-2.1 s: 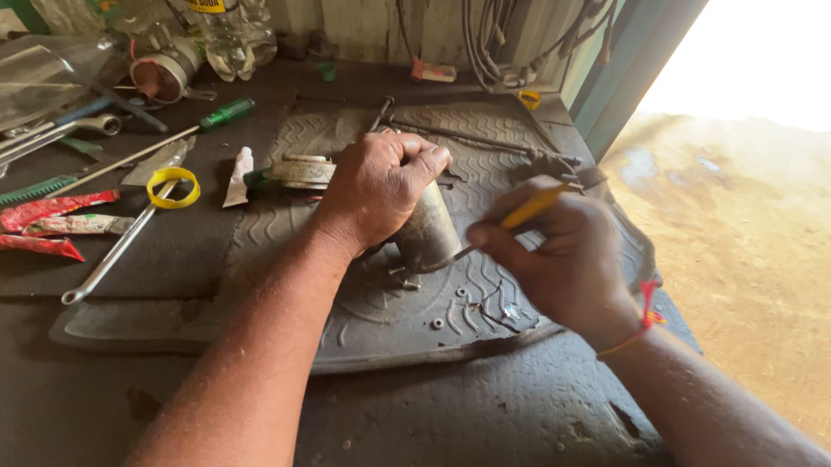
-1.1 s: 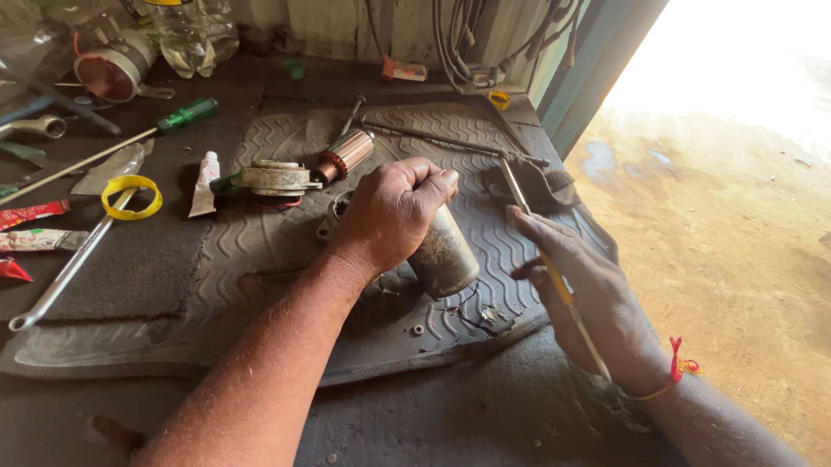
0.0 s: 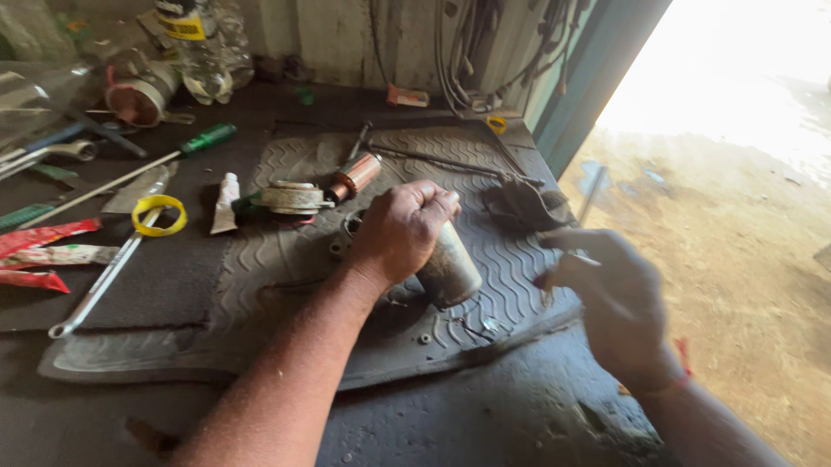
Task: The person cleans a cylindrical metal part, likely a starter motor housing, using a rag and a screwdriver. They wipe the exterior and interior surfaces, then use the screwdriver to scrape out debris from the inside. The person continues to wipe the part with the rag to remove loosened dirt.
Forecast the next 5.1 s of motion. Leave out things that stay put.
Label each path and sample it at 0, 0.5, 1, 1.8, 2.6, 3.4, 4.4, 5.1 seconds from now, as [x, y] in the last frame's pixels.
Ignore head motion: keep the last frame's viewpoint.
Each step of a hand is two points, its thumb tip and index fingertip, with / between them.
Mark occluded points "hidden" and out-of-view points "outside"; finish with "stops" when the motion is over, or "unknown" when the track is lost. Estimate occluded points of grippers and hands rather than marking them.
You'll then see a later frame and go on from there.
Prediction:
yellow-handled screwdriver-like scraper: [571, 246] [480, 280] [474, 256] [467, 258] [462, 257] [450, 245] [473, 271] [464, 258]
left hand: [453, 194]/[452, 213] [448, 192]/[450, 207] [440, 195]/[447, 212] [438, 196]/[447, 211] [444, 195]/[450, 210] [437, 194]/[443, 208] [448, 189]/[451, 205] [433, 204]/[437, 221]
right hand: [569, 267]/[555, 236] [523, 317]/[488, 274] [515, 296]/[484, 260] [509, 301]/[479, 260] [506, 301]/[476, 263] [493, 292]/[462, 250] [517, 313]/[487, 276] [500, 299]/[478, 265]

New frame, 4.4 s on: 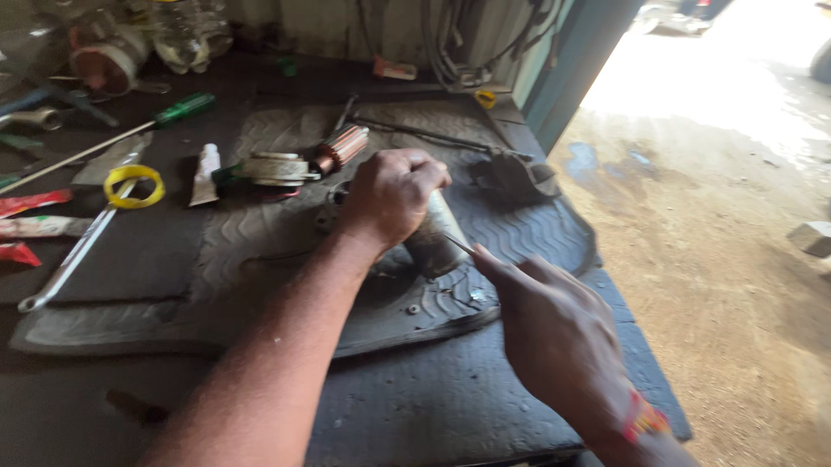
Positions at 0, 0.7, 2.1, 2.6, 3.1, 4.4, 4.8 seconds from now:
cylindrical metal motor housing: [434, 235] [421, 248] [416, 250] [416, 255] [408, 250] [409, 257] [409, 258]
yellow-handled screwdriver-like scraper: [462, 246] [453, 234] [468, 278] [462, 266] [452, 259] [448, 242] [468, 229]
left hand: [437, 166]/[440, 183] [422, 181]/[426, 199] [435, 183]/[435, 208] [433, 188]/[435, 216] [421, 188]/[436, 201] [407, 214]/[449, 164] [429, 198]/[446, 179]
right hand: [505, 287]/[476, 251] [489, 274]/[467, 241] [507, 313]/[482, 287] [499, 301]/[476, 272] [487, 291]/[465, 265] [483, 276]/[463, 248] [497, 250]/[483, 228]

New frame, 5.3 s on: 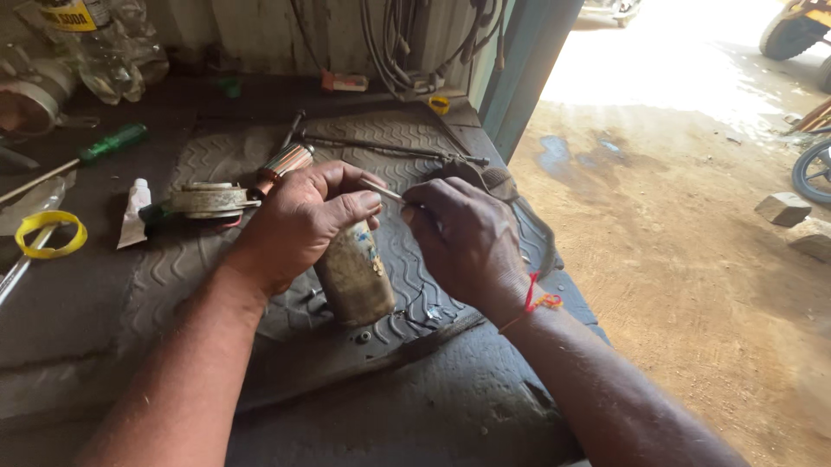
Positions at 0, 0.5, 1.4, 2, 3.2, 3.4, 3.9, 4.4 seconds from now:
yellow-handled screwdriver-like scraper: [387, 193] [414, 188] [530, 161] [481, 166] [466, 184] [442, 203] [479, 178] [438, 201]
left hand: [374, 199]/[384, 196] [352, 181]/[363, 212] [357, 202]/[369, 202] [355, 194]/[363, 193] [362, 209]/[368, 197] [360, 211]/[368, 196] [353, 213]/[369, 192] [348, 214]/[366, 196]
right hand: [409, 211]/[409, 201] [433, 209]/[431, 193] [497, 160]/[477, 171] [427, 209]/[429, 198] [403, 228]/[407, 224] [392, 250]/[394, 235] [411, 218]/[414, 205] [381, 247]/[390, 241]

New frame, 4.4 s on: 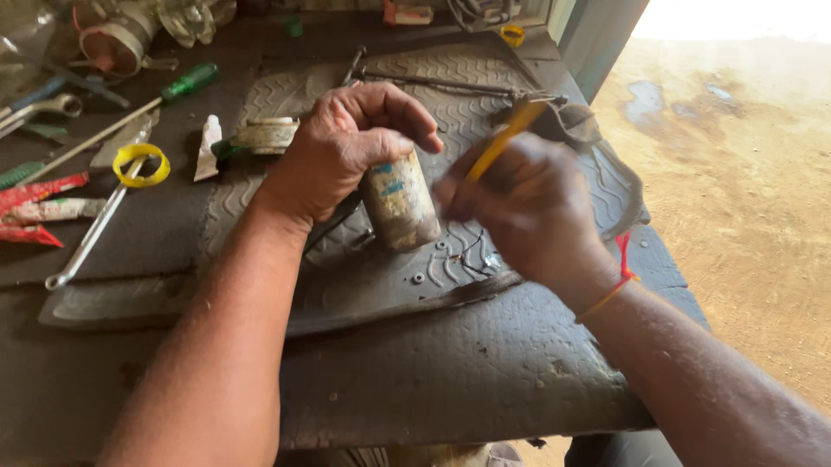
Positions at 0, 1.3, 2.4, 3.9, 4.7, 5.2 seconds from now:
yellow-handled screwdriver-like scraper: [505, 136] [506, 128] [504, 133] [521, 118] [534, 123] [548, 111]
right hand: [438, 187]/[448, 181] [453, 181]/[455, 170] [450, 179]/[449, 178] [449, 185]/[451, 178] [475, 152]/[470, 144] [472, 148]/[467, 142]

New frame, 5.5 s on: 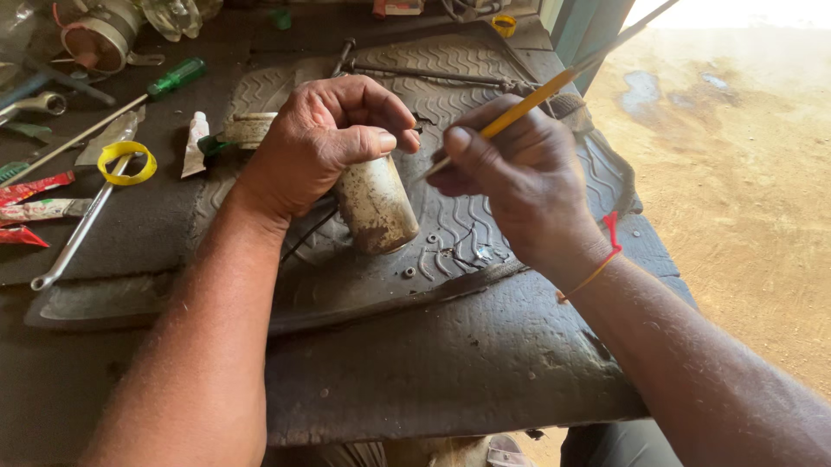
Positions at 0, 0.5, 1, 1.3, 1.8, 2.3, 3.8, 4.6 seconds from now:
cylindrical metal motor housing: [375, 201] [385, 196] [394, 208] [392, 201] [398, 203] [403, 209] [400, 211] [393, 205]
yellow-handled screwdriver-like scraper: [535, 99] [525, 127] [562, 241] [535, 230] [451, 240] [443, 217] [431, 216] [436, 216]
left hand: [385, 145]/[403, 127] [401, 147]/[410, 141] [430, 147]/[426, 157] [423, 146]/[425, 148] [428, 141]/[429, 151] [439, 142]/[437, 154] [439, 140]/[429, 159] [429, 138]/[426, 149]
right hand: [460, 136]/[452, 132] [456, 159]/[453, 158] [545, 213]/[519, 191] [562, 214]/[521, 176] [497, 288]/[469, 242] [491, 265]/[458, 223] [490, 263]/[444, 225] [477, 248]/[449, 222]

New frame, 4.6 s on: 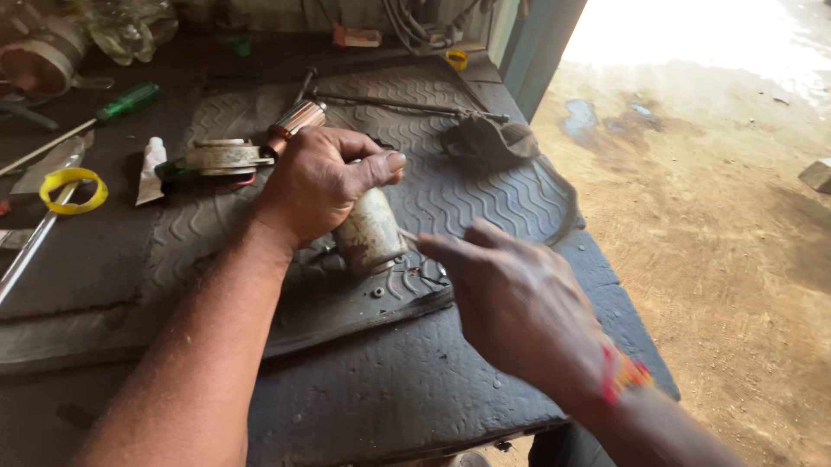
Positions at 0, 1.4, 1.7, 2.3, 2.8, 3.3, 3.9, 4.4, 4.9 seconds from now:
yellow-handled screwdriver-like scraper: [409, 235] [412, 224] [419, 232] [423, 253] [410, 233] [408, 242] [389, 224] [403, 218] [418, 247]
left hand: [400, 163]/[396, 172] [417, 160]/[409, 174] [417, 163]/[407, 177] [415, 166]/[402, 177] [413, 164]/[402, 177] stops
right hand: [448, 263]/[421, 240] [469, 275]/[427, 233] [470, 276]/[433, 244] [477, 294]/[432, 261] [466, 276]/[425, 240] [461, 281]/[416, 244] [448, 270]/[404, 229] [451, 254]/[419, 228] [455, 275]/[428, 251]

